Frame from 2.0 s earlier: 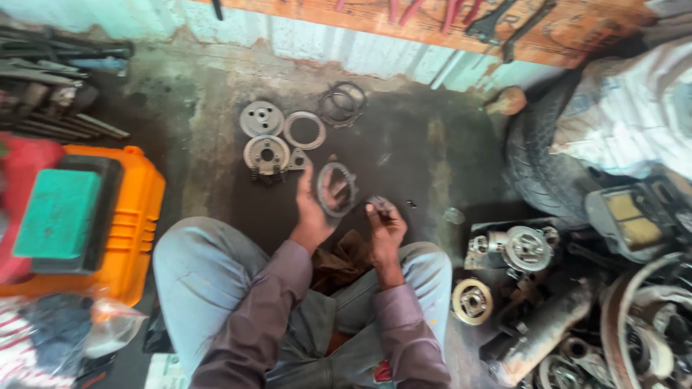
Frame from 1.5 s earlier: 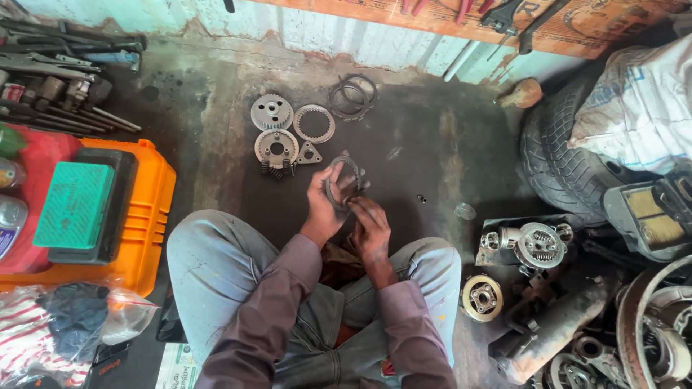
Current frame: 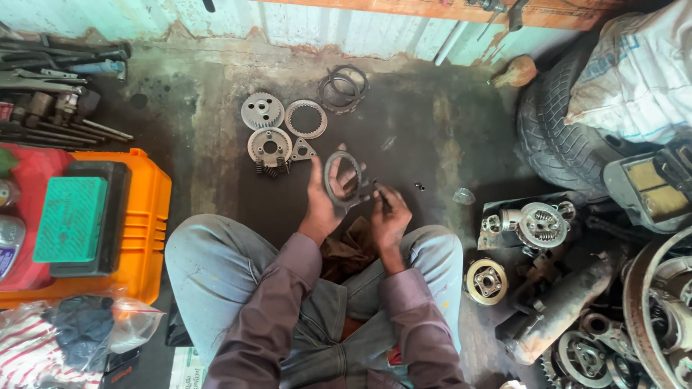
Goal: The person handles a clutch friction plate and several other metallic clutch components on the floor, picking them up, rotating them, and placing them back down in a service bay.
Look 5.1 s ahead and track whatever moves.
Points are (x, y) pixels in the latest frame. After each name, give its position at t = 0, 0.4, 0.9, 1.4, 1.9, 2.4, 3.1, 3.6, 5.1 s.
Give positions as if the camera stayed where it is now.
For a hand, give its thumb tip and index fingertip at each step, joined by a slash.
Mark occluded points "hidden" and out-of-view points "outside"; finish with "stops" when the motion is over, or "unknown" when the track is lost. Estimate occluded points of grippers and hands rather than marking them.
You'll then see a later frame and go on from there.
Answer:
toothed steel clutch plate ring: (343, 178) (340, 179) (339, 177) (340, 181) (336, 178) (330, 174) (323, 176) (322, 180) (321, 182)
small dark piece of sandpaper: (377, 190) (362, 190) (357, 195) (352, 192) (358, 189) (372, 190) (346, 191) (339, 195) (369, 193)
left hand: (315, 158)/(344, 148) (318, 159)/(342, 148) (323, 167)/(341, 148) (324, 171)/(347, 155) (316, 168)/(341, 147) (306, 161)/(337, 147) (305, 166)/(327, 144) (304, 168)/(328, 152) (293, 171)/(325, 151)
right hand: (378, 193)/(379, 184) (368, 200)/(365, 190) (366, 210)/(357, 197) (359, 211)/(351, 198) (367, 206)/(359, 192) (377, 194)/(373, 188) (356, 207)/(345, 192) (346, 208)/(339, 194) (363, 200)/(368, 187)

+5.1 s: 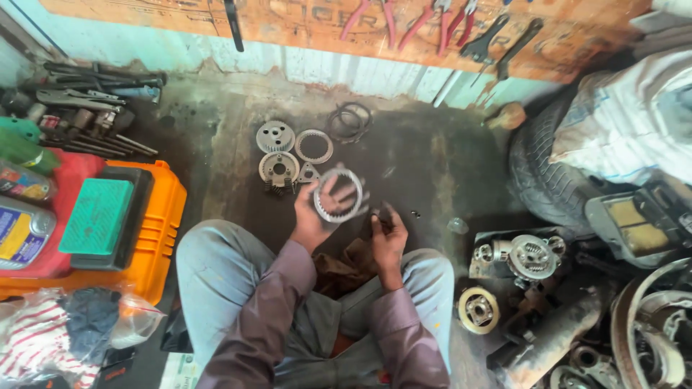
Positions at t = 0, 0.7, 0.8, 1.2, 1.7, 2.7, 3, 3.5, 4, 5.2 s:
toothed steel clutch plate ring: (337, 194) (379, 212) (380, 214) (382, 222) (384, 246) (380, 241) (375, 257) (363, 274) (359, 265) (363, 222)
small dark piece of sandpaper: (382, 213) hidden hidden hidden hidden hidden hidden hidden hidden (366, 244)
left hand: (313, 180)/(344, 166) (186, 243)/(183, 241) (181, 275)/(172, 275) (229, 309)/(206, 307) (248, 306)/(204, 298) (232, 319)/(191, 303) (209, 331)/(187, 318) (348, 246)/(345, 238) (336, 244)/(363, 234) (350, 201)/(377, 200)
right hand: (375, 219)/(382, 206) (398, 209)/(389, 204) (401, 209)/(391, 204) (403, 217)/(392, 210) (407, 245)/(396, 236) (401, 238)/(393, 230) (390, 248)/(384, 242) (378, 259)/(365, 257) (365, 263)/(366, 250) (371, 258)/(365, 245)

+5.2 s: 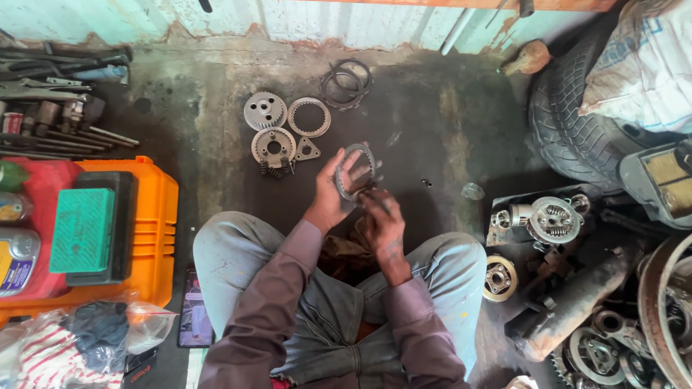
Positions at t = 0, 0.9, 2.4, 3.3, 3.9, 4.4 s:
toothed steel clutch plate ring: (356, 172) (355, 176) (347, 181) (348, 179) (348, 180) (357, 186)
small dark piece of sandpaper: (363, 194) (375, 190) (358, 203) (366, 193) (349, 208) (389, 195)
left hand: (339, 150)/(369, 146) (340, 154)/(369, 150) (322, 158)/(358, 154) (327, 169)/(361, 152) (327, 166)/(362, 152) (349, 169)/(367, 161)
right hand: (371, 208)/(362, 195) (373, 211)/(368, 193) (362, 224)/(356, 202) (371, 215)/(363, 195) (358, 227)/(345, 214) (388, 197)/(388, 188)

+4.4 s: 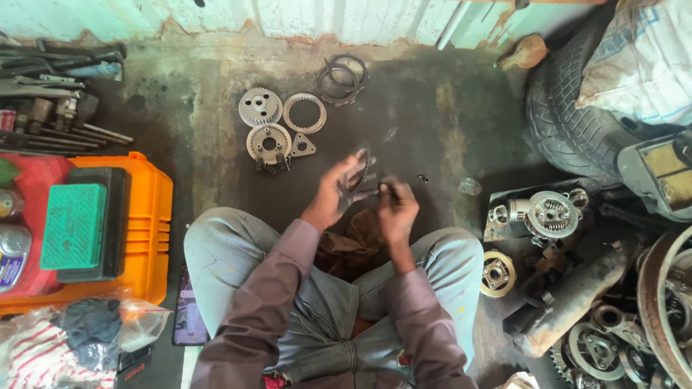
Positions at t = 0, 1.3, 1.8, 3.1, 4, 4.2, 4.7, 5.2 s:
toothed steel clutch plate ring: (355, 176) (365, 184) (364, 180) (367, 190) (374, 195) (386, 190) (372, 197) (344, 199)
small dark piece of sandpaper: (386, 186) (375, 185) (375, 183) (358, 197) (385, 200) (373, 208) (364, 207) (366, 206)
left hand: (347, 158)/(365, 151) (371, 173)/(367, 156) (367, 173)/(366, 155) (365, 178)/(366, 162) (375, 211)/(381, 170) (361, 171)/(388, 180) (376, 181)/(386, 182) (360, 187)/(359, 169)
right hand: (385, 188)/(385, 179) (375, 212)/(376, 180) (362, 209)/(375, 179) (360, 205)/(355, 194) (390, 193)/(382, 198) (368, 214)/(371, 198) (364, 217)/(359, 201) (354, 225)/(350, 228)

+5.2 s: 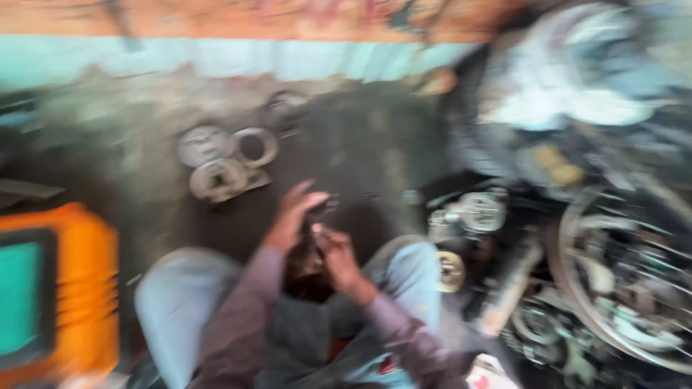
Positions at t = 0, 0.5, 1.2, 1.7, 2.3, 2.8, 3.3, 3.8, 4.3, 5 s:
toothed steel clutch plate ring: (317, 211) (329, 204) (328, 209) (329, 200) (331, 204) (329, 207) (329, 210) (331, 211) (329, 204) (326, 208)
small dark piece of sandpaper: (339, 215) (341, 213) (329, 216) (347, 208) (323, 215) (332, 216) (330, 220) (326, 218) (330, 206) (316, 217)
right hand: (331, 235)/(327, 238) (336, 220)/(322, 215) (324, 237)/(323, 220) (360, 201)/(352, 218) (321, 224)/(322, 204) (326, 220)/(318, 219) (333, 223)/(321, 226) (321, 221)/(311, 217) (326, 228)/(327, 204) (311, 236)/(316, 207)

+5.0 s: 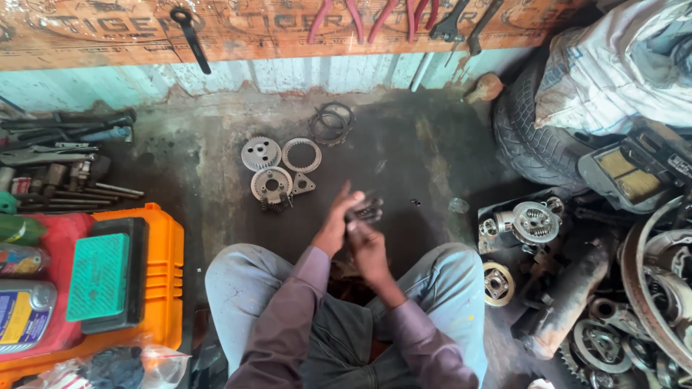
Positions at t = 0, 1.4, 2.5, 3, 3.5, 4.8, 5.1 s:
small dark piece of sandpaper: (351, 219) (369, 207) (349, 222) (346, 220) (358, 217) hidden hidden
left hand: (358, 194)/(351, 181) (361, 211)/(356, 175) (358, 198)/(356, 186) (354, 200)/(355, 174) (350, 210)/(346, 184) unknown
right hand: (346, 238)/(351, 210) (375, 206)/(369, 210) (347, 227)/(342, 223) (353, 227)/(354, 219) (346, 234)/(340, 228) unknown

